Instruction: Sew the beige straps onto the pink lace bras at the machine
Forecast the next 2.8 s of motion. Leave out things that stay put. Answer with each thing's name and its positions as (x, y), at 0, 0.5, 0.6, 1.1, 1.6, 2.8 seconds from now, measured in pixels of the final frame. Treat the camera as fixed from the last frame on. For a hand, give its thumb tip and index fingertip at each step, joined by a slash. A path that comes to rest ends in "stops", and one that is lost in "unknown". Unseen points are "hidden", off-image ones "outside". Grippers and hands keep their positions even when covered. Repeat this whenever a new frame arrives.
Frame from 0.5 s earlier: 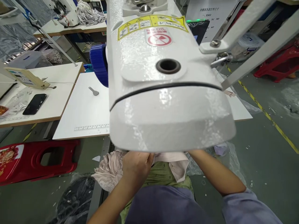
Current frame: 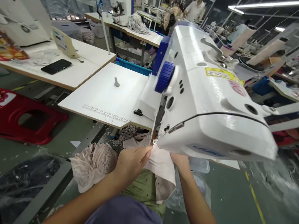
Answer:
pink lace bra: (161, 167) (163, 169) (165, 171) (166, 169) (162, 191) (169, 203)
left hand: (150, 152)/(152, 150) (154, 153)/(155, 152) (155, 153)/(156, 153) (155, 153)/(154, 151) (158, 185)/(155, 171) (152, 176)/(152, 167)

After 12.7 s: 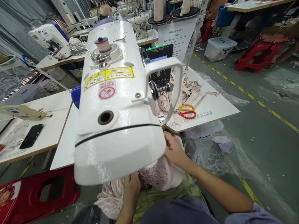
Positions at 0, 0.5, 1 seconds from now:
right hand: (156, 143)/(155, 139) (156, 147)/(155, 144) (152, 153)/(155, 146)

